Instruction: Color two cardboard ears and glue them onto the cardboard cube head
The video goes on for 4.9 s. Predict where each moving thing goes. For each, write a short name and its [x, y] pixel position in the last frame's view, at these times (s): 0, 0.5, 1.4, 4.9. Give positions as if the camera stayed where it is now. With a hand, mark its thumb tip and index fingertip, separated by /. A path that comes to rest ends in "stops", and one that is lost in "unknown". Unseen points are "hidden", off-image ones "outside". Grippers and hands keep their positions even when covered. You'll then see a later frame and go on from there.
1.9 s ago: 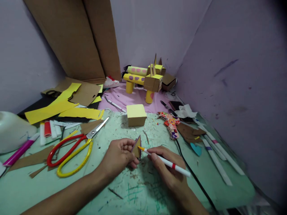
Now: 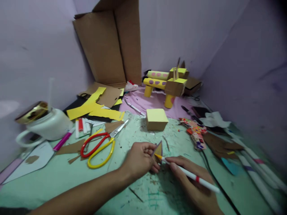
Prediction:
white marker with yellow tip and red band: [187, 173] [187, 173] [216, 181] [186, 153]
triangular cardboard ears: [158, 152] [159, 152] [159, 152] [163, 148]
left hand: [157, 164]/[163, 153] [157, 163]/[162, 152] [156, 162]/[159, 149] [155, 150]/[154, 145]
right hand: [171, 165]/[164, 162] [173, 164]/[164, 161] [188, 157]/[182, 152] [164, 153]/[170, 150]

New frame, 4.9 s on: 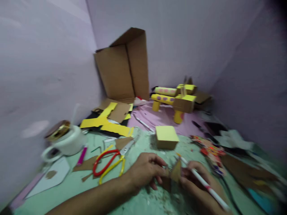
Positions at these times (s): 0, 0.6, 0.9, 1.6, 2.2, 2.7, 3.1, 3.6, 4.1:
white marker with yellow tip and red band: [202, 182] [190, 182] [223, 183] [201, 187] [199, 187] [201, 186] [200, 186] [201, 184] [204, 184]
triangular cardboard ears: [175, 173] [166, 171] [165, 175] [166, 174] [166, 174] [167, 176] stops
left hand: [167, 175]/[165, 168] [169, 183]/[169, 181] [168, 182]/[168, 177] [170, 185]/[170, 181] [170, 184]/[169, 179] [170, 186]/[172, 182] stops
right hand: [177, 178]/[184, 176] [174, 178]/[179, 174] [211, 173]/[196, 169] [187, 177]/[181, 182] [185, 177]/[178, 180] [186, 175]/[179, 179] [186, 176]/[179, 178] [186, 174]/[178, 175] [188, 173]/[182, 171]

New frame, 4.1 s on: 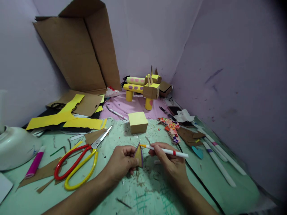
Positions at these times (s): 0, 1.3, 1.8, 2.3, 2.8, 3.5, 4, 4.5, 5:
white marker with yellow tip and red band: [165, 151] [165, 151] [163, 155] [161, 157] [165, 154] [162, 156] [164, 154] stops
right hand: [154, 146]/[150, 147] [155, 148]/[150, 152] [152, 151]/[149, 158] [150, 153]/[147, 159] [154, 150]/[151, 157] [153, 152]/[151, 161] [153, 151]/[149, 157] stops

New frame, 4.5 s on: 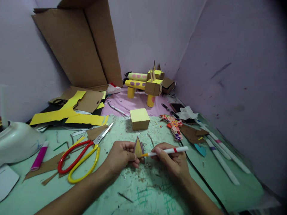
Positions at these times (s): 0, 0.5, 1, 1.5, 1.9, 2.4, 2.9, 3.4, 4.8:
right hand: [155, 149]/[152, 155] [155, 148]/[151, 154] [155, 148]/[152, 154] [155, 149]/[152, 156] [153, 149]/[148, 152] [152, 150]/[150, 157] [154, 149]/[151, 155] [152, 151]/[147, 153] [152, 149]/[147, 147]

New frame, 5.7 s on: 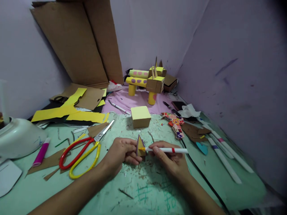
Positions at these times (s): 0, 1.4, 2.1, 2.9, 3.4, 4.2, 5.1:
left hand: [138, 149]/[144, 148] [137, 148]/[137, 148] stops
right hand: [153, 148]/[149, 151] [151, 152]/[147, 157] [150, 152]/[147, 159] [152, 150]/[149, 156] [152, 150]/[148, 155] [154, 149]/[150, 155] [154, 151]/[150, 157]

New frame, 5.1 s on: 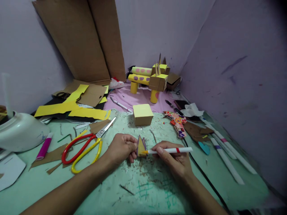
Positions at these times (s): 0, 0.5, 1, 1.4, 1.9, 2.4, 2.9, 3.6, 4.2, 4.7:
right hand: [156, 148]/[151, 155] [154, 149]/[149, 154] [154, 149]/[150, 156] [153, 151]/[149, 158] [155, 149]/[151, 157] [154, 149]/[150, 157] [154, 149]/[150, 156] [156, 151]/[152, 159] [160, 147]/[155, 146] [157, 151]/[153, 157]

